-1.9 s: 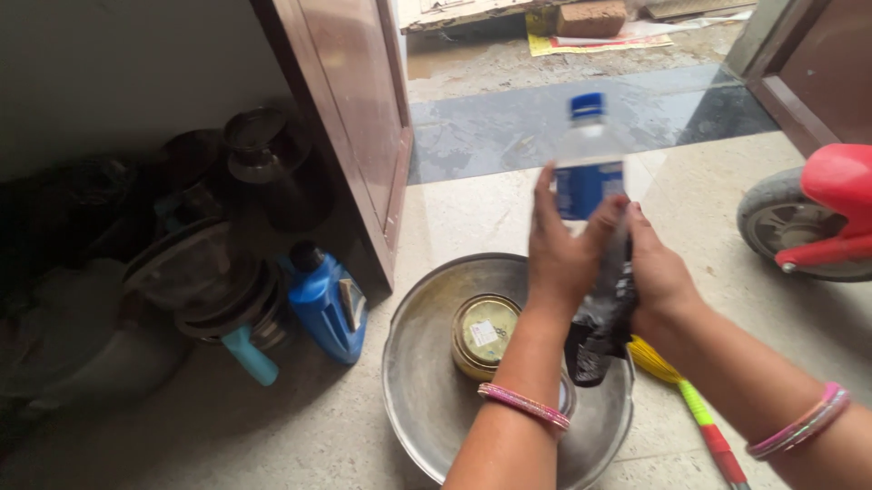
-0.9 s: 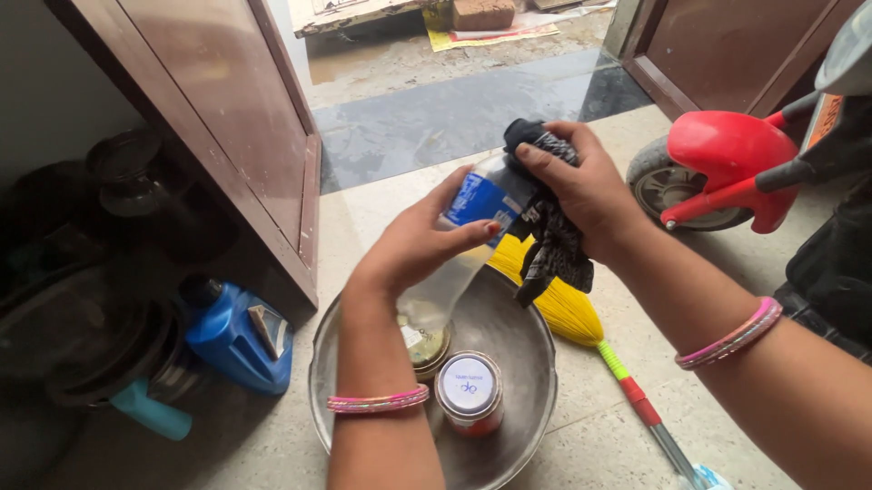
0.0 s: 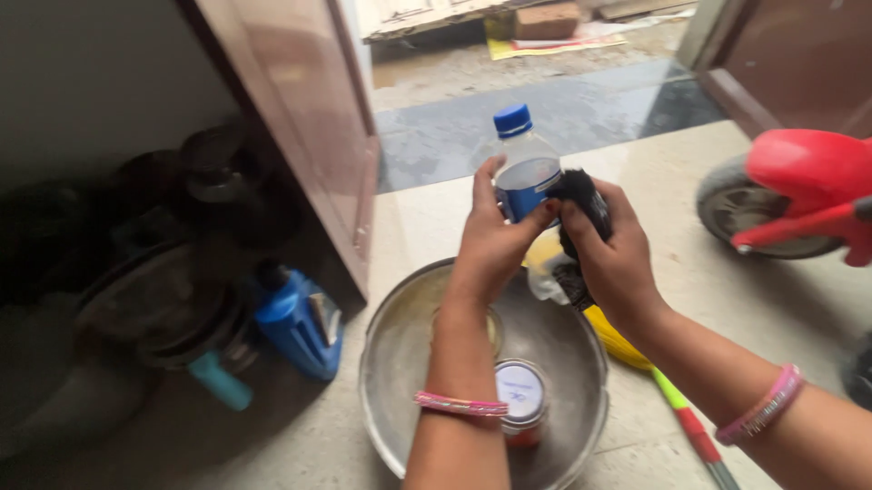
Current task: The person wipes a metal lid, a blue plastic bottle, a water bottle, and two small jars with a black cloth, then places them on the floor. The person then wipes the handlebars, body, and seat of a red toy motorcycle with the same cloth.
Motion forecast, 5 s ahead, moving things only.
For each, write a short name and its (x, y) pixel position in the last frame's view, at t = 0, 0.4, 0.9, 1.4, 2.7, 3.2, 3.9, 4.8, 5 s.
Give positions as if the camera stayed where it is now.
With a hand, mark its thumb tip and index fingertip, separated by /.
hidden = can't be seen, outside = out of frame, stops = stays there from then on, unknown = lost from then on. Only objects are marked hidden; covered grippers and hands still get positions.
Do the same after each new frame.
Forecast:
clear water bottle with blue cap: (531, 201) (472, 195) (503, 211) (449, 229) (246, 386) (225, 373) (242, 386) stops
black patterned cloth: (579, 231) (549, 262) (559, 245) (519, 249) (370, 374) (411, 326) (507, 309) (478, 305) (499, 279)
yellow paint can with gold lid: (470, 338) (470, 338) (470, 338) (470, 338) (470, 338) (470, 338) (458, 345) (444, 311) (463, 277)
left hand: (555, 202)/(503, 157) (490, 177)/(435, 167) (525, 223)/(483, 155) (472, 233)/(445, 151) (231, 386)/(210, 347) (247, 369)/(213, 331) (476, 381)/(451, 303) (464, 308)/(413, 269) (486, 278)/(422, 226)
right hand: (569, 208)/(568, 190) (533, 269)/(544, 226) (562, 187)/(563, 162) (488, 216)/(482, 172) (316, 368)/(302, 335) (354, 312)/(342, 279) (454, 277)/(472, 255) (472, 269)/(476, 254) (493, 241)/(492, 241)

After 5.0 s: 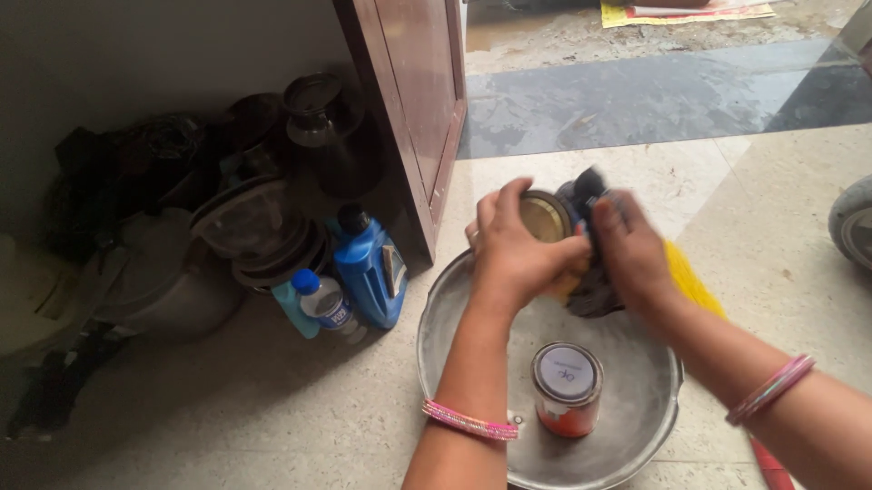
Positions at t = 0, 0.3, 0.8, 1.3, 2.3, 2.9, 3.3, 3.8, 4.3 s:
black patterned cloth: (590, 252) (644, 251) (645, 294) (667, 295) (717, 298) (655, 354) (591, 230) (453, 296) (430, 360)
yellow paint can with gold lid: (548, 245) (597, 227) (682, 183) (662, 202) (642, 244) (594, 208) (521, 228) (385, 267) (334, 334)
left hand: (580, 246)/(518, 183) (621, 267)/(593, 150) (767, 206)/(719, 110) (745, 262)/(601, 177) (659, 266)/(592, 152) (527, 204)/(492, 124) (554, 214)/(460, 173) (405, 244)/(321, 249) (351, 328)/(292, 343)
right hand: (593, 209)/(588, 211) (657, 169)/(611, 186) (670, 161)/(629, 148) (658, 181)/(623, 163) (654, 149)/(584, 158) (634, 150)/(593, 156) (619, 129)/(578, 153) (424, 238)/(438, 232) (361, 321)/(378, 316)

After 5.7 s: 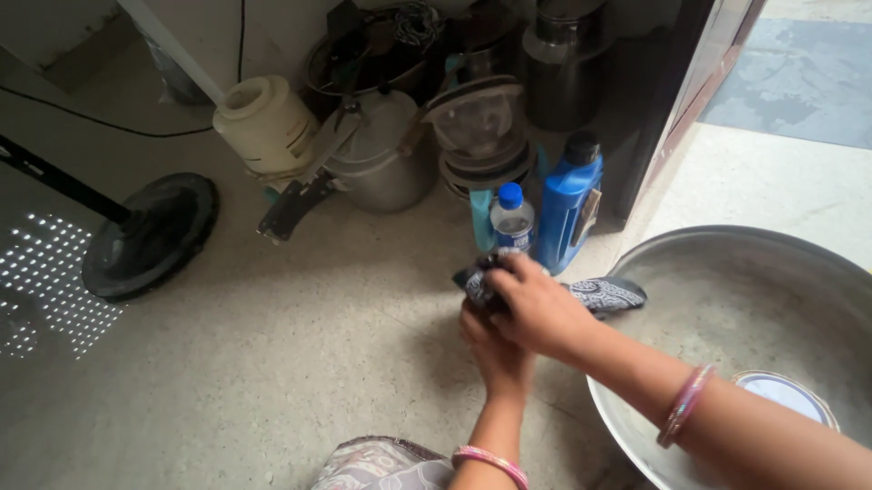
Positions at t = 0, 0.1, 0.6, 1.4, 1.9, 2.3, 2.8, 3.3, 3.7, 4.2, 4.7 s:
black patterned cloth: (525, 283) (525, 287) (507, 298) (623, 312) (772, 329) (795, 343) (865, 379) (859, 383) (837, 323) outside outside
yellow paint can with gold lid: (501, 310) (502, 314) (521, 288) (516, 298) (488, 289) (487, 287) stops
small orange can with white lid: (779, 415) (779, 415) (779, 415) (779, 415) (779, 415) (779, 415) (779, 415) (771, 443) (837, 340) outside outside
left hand: (544, 313)/(484, 292) (537, 311)/(485, 293) (549, 310)/(479, 290) (557, 316)/(473, 297) (528, 299)/(450, 293) (529, 298)/(452, 298) (744, 386)/(697, 321) (773, 462)/(718, 356) (846, 375)/(772, 279) outside/(868, 244) outside
right hand: (497, 315)/(495, 272) (501, 315)/(491, 280) (533, 323)/(515, 308) (605, 287)/(576, 264) (733, 295)/(713, 254) (766, 316)/(736, 270) (843, 334)/(840, 282) (871, 313)/outside (837, 325)/(859, 271) outside outside

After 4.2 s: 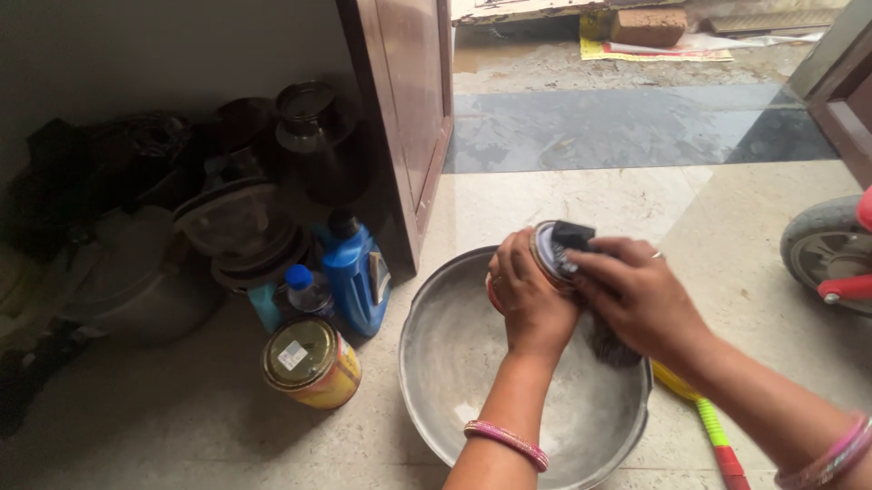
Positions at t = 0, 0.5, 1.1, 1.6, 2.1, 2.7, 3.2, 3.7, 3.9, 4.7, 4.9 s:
black patterned cloth: (589, 279) (626, 297) (646, 274) (638, 283) (594, 254) (637, 303) (646, 334) (645, 294) (654, 327) (623, 331) (616, 316)
small orange can with white lid: (542, 265) (557, 251) (599, 268) (591, 260) (547, 239) (586, 256) (599, 250) (600, 242) (619, 245) (547, 214) (531, 215)
left hand: (581, 273)/(529, 228) (600, 261)/(536, 214) (629, 296)/(571, 223) (615, 263)/(557, 206) (576, 221)/(511, 208) (578, 232)/(550, 200) (550, 205)/(539, 199) (643, 219)/(545, 185) (643, 220)/(568, 176) (553, 207)/(474, 204) (550, 205)/(458, 210)
right hand: (581, 278)/(573, 251) (611, 271)/(604, 243) (628, 217)/(616, 205) (645, 205)/(617, 209) (578, 286)/(602, 236) (641, 203)/(612, 215) (653, 225)/(605, 247) (675, 206)/(633, 212) (673, 201)/(613, 214) (615, 249)/(579, 249) (629, 225)/(583, 235)

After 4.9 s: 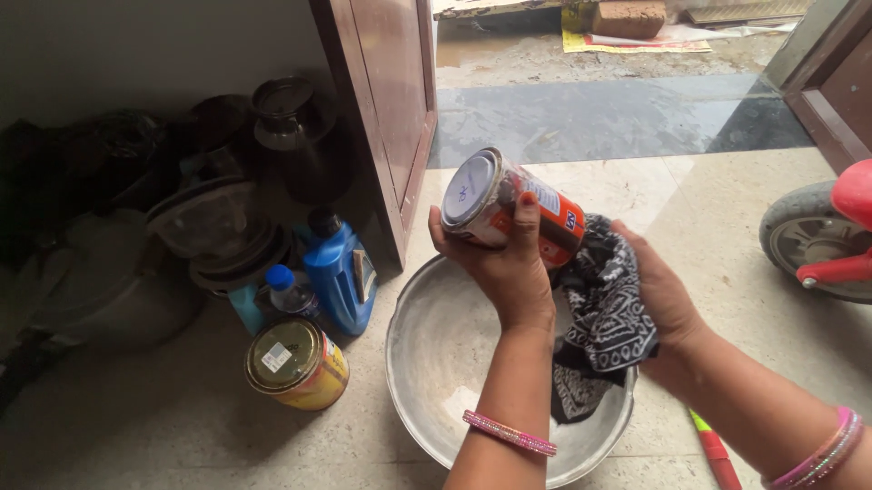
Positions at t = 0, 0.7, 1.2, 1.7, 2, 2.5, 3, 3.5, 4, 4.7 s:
black patterned cloth: (602, 313) (624, 239) (559, 276) (376, 334) (400, 318) (496, 257) (556, 286) (666, 358) (634, 373) (530, 343)
small orange can with white lid: (515, 211) (557, 223) (496, 246) (284, 320) (262, 334) (270, 339) stops
yellow broom with red and green handle: (695, 412) (695, 412) (695, 412) (695, 412) (695, 412) (695, 412) (695, 412) (695, 412) (696, 385) (749, 346)
left hand: (532, 201)/(440, 207) (603, 242)/(500, 198) (529, 271)/(431, 228) (306, 323)/(203, 336) (293, 329)/(186, 351) (385, 321)/(311, 318) (557, 260)/(531, 242) (662, 308)/(673, 307) (629, 310)/(641, 316) (520, 294)/(530, 297)
right hand: (614, 220)/(568, 231) (615, 181)/(609, 166) (538, 194)/(523, 204) (308, 289)/(311, 290) (332, 276)/(338, 275) (466, 198)/(460, 203) (575, 253)/(545, 267) (715, 364)/(706, 331) outside outside/(818, 483)

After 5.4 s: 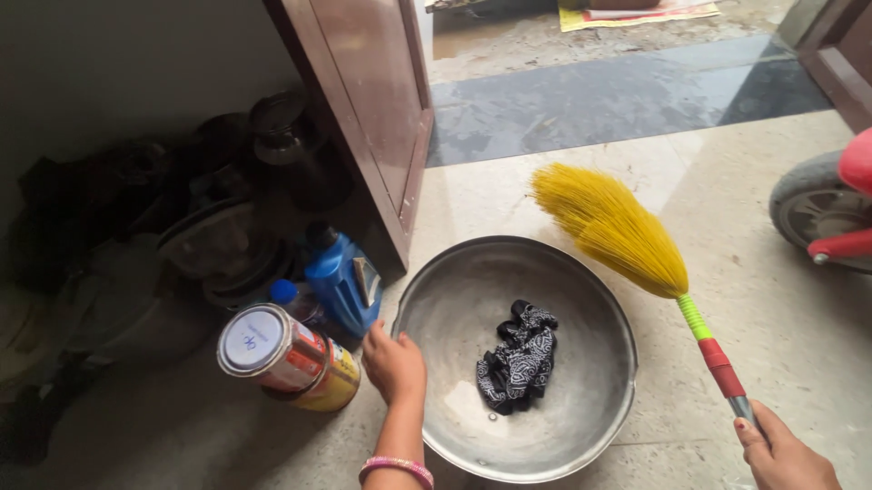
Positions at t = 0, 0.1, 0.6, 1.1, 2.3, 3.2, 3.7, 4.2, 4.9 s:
black patterned cloth: (518, 358) (518, 358) (518, 358) (518, 358) (518, 358) (596, 334) (740, 253) outside (823, 263)
yellow broom with red and green handle: (679, 291) (674, 289) (740, 317) (836, 408) (788, 363) stops
large round metal basin: (514, 359) (514, 358) (534, 345) (590, 316) (664, 200) stops
left hand: (403, 334)/(382, 321) (399, 345)/(376, 334) (426, 337)/(430, 331) (489, 326)/(489, 319) (587, 242)/(568, 228) (673, 248)/(680, 234) (741, 235)/(752, 210) outside (824, 210)/(825, 193)
right hand: (739, 424)/(748, 406) (735, 421)/(745, 403) (789, 453)/(799, 438) outside (707, 295)/(697, 272) (632, 276)/(635, 265) (849, 168)/(847, 163) outside (858, 228)/outside

